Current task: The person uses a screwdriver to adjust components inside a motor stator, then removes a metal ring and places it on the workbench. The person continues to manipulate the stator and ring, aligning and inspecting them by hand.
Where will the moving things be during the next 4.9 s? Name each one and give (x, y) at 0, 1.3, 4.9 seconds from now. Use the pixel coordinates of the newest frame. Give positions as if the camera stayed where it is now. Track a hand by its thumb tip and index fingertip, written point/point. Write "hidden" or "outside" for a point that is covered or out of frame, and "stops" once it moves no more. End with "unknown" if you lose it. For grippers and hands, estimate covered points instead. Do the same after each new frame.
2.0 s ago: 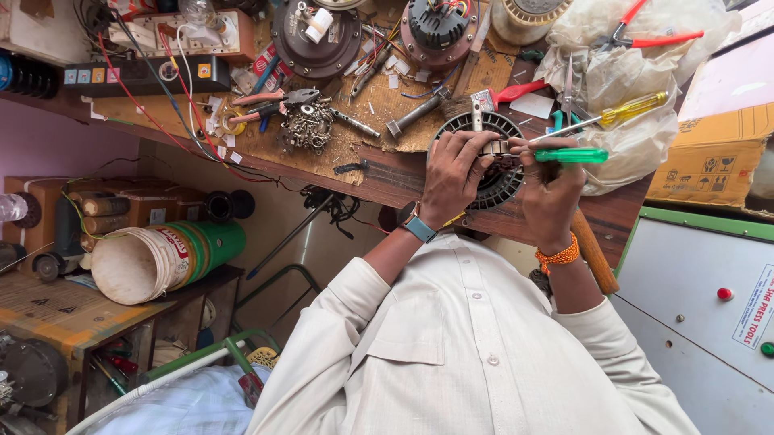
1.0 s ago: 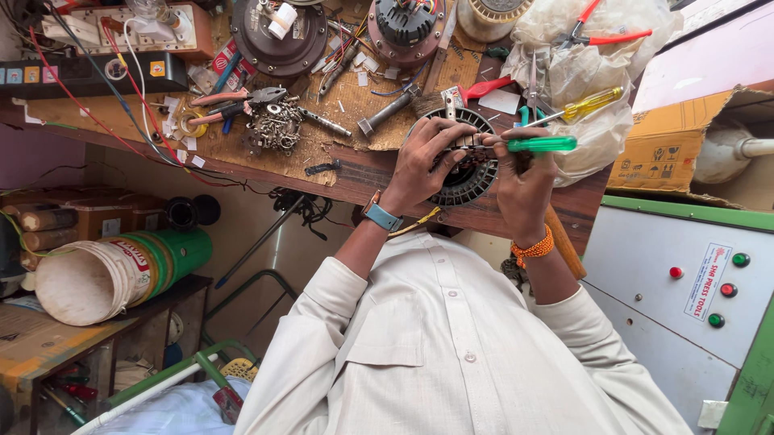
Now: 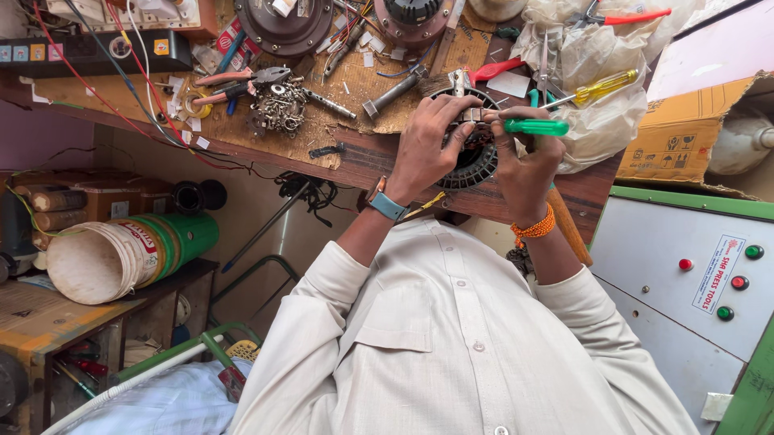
green-handled screwdriver: (525, 126) (531, 109) hidden
right hand: (492, 125)/(504, 116) (495, 110)/(505, 101) (663, 197)/(640, 184)

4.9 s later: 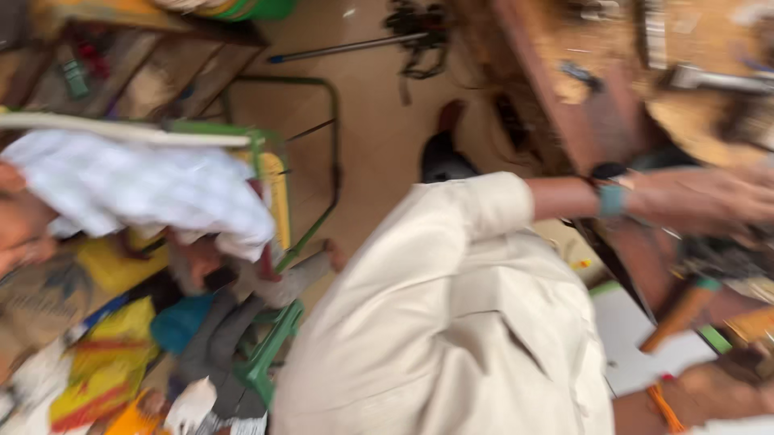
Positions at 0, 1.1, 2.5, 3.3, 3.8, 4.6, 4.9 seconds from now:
green-handled screwdriver: hidden (735, 312) (722, 309) (710, 308) (733, 327) (724, 303) (687, 304)
copper-wound motor stator with shaft: hidden (731, 241) (719, 236) (707, 229) (710, 210) (711, 227) (699, 225)
right hand: outside (723, 272)/(741, 286) (713, 268)/(730, 283) (707, 267)/(723, 279) (733, 303)/(741, 307) (708, 262)/(729, 273) (694, 261)/(711, 274)

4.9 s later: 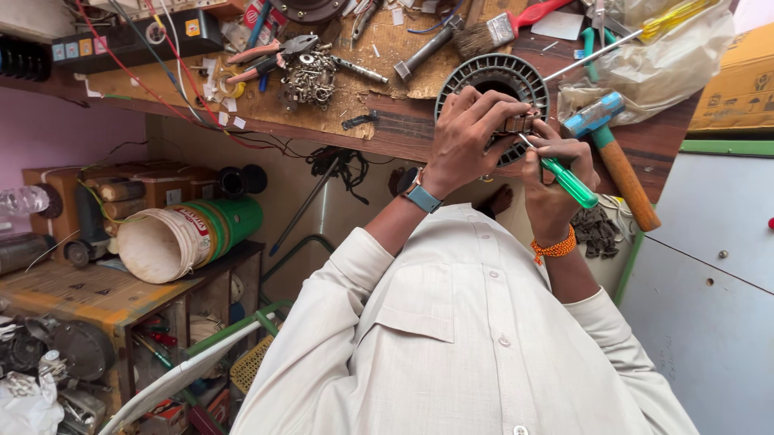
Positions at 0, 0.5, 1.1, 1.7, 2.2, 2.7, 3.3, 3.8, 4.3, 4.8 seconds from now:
green-handled screwdriver: (561, 175) (597, 156) (590, 143) (566, 172) (572, 155) (578, 167) (579, 154) (594, 142) (579, 157) (633, 121)
copper-wound motor stator with shaft: (505, 124) (502, 120) (499, 119) (493, 124) (491, 118) (504, 136) (507, 128) (502, 118) (501, 128) (491, 125)
left hand: (516, 138)/(526, 106) (504, 145)/(511, 96) (493, 146)/(507, 97) (496, 141)/(508, 106) (493, 138)/(494, 99) (515, 149)/(529, 120) (512, 147)/(527, 106) (499, 137)/(509, 101) (506, 147)/(521, 106) (485, 150)/(488, 88)
right hand: (531, 146)/(543, 144) (556, 143)/(574, 138) (551, 138)/(569, 130) (531, 146)/(545, 145) (527, 143)/(546, 136) (531, 149)/(545, 148) (533, 144)/(548, 139) (554, 134)/(569, 129) (536, 143)/(551, 141) (596, 122)/(606, 111)

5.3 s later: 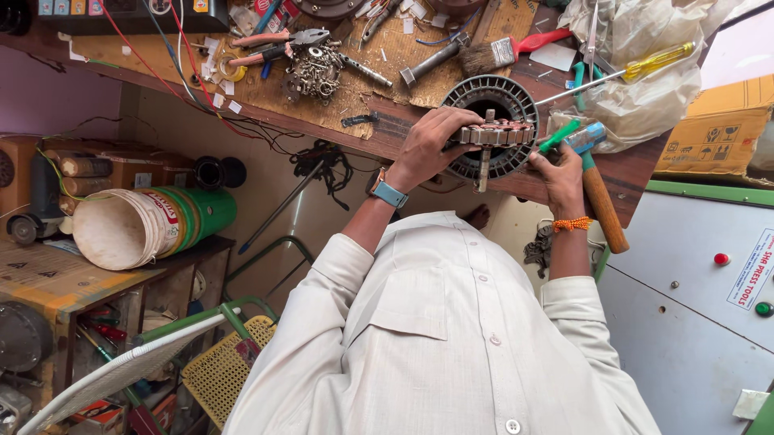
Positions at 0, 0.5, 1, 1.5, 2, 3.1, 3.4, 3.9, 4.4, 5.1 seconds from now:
green-handled screwdriver: (561, 134) (612, 162) (578, 170) (557, 166) (547, 162) (508, 181) (572, 164) (539, 145) (583, 94) (583, 94)
copper-wound motor stator with shaft: (491, 134) (491, 134) (490, 132) (493, 131) (497, 134) (497, 134) (494, 131) (494, 119) (497, 104) (572, 206)
left hand: (476, 150)/(479, 118) (492, 160)/(503, 120) (489, 150)/(498, 115) (495, 153)/(502, 117) (499, 153)/(510, 119) (506, 149)/(511, 119) (499, 149)/(504, 111) (487, 137)/(501, 104) (502, 102)/(490, 44) (481, 149)/(493, 121)
right hand: (532, 152)/(539, 141) (557, 158)/(578, 150) (520, 153)/(536, 145) (520, 153)/(532, 145) (532, 150)/(546, 140) (522, 148)/(527, 145) (551, 139)/(560, 134) (525, 139)/(526, 137) (503, 173)/(520, 137) (642, 207)/(616, 191)

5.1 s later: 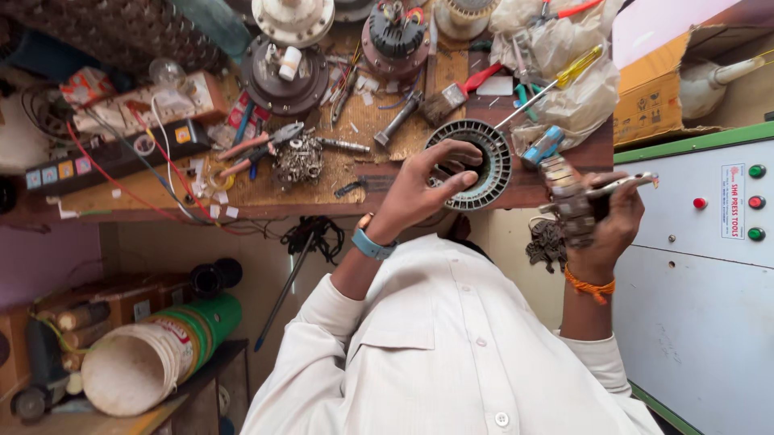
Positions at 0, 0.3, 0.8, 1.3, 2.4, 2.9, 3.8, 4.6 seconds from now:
copper-wound motor stator with shaft: (568, 202) (560, 195) (482, 246) (357, 278) (310, 243) (476, 154) (511, 172) (467, 163)
small dark abrasive strip: hidden hidden hidden hidden hidden (558, 157) (535, 156) (533, 162)
left hand: (478, 179)/(479, 153) (484, 240)/(499, 175) (440, 336)/(495, 225) (371, 311)/(317, 240) (271, 254)/(299, 217) (471, 188)/(432, 125) (530, 210)/(468, 128) (476, 206)/(464, 136)
right hand: (629, 183)/(600, 177) (569, 175)/(526, 168) (456, 222)/(433, 225) (386, 270)/(379, 272) (427, 77)/(417, 65) (539, 157)/(551, 156) (519, 158)/(538, 146) (519, 160)/(528, 154)

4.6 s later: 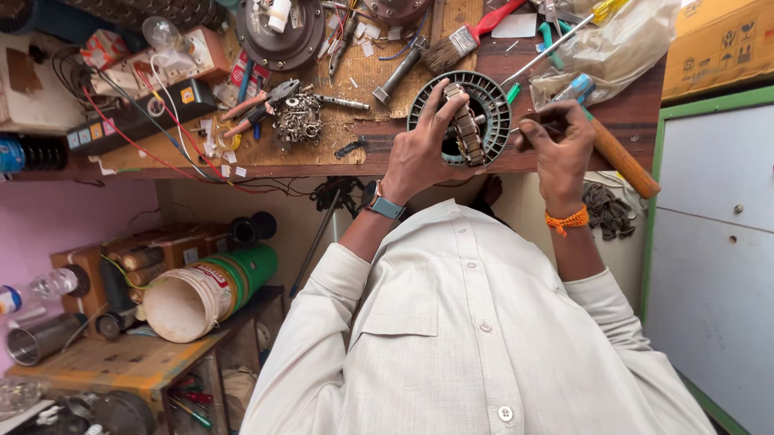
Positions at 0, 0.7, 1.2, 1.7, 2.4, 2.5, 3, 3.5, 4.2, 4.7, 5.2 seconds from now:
copper-wound motor stator with shaft: (464, 124) (459, 132) (459, 137) (458, 134) (456, 131) (461, 132) (460, 134) (466, 135) (460, 137) (454, 128) (455, 159)
small dark abrasive strip: (539, 123) (488, 110) (485, 116) (490, 126) (488, 122) (493, 127) (508, 125) (487, 117) (493, 134) (504, 131) hidden
left hand: (476, 172)/(459, 95) (473, 177)/(453, 97) (473, 180)/(452, 97) (475, 176)/(449, 92) (476, 178)/(460, 107) (477, 174)/(458, 102) (479, 176)/(446, 89) (485, 179)/(452, 89) (479, 176)/(445, 89) (471, 171)/(438, 88) (469, 177)/(443, 131)
right hand: (522, 121)/(536, 114) (475, 110)/(486, 110) (472, 114)/(485, 115) (476, 121)/(487, 119) (473, 116)/(489, 120) (474, 115)/(490, 118) (490, 120)/(504, 123) (473, 114)/(487, 116) (472, 119)/(488, 121) (494, 122)/(503, 128) (624, 167)/(617, 189)

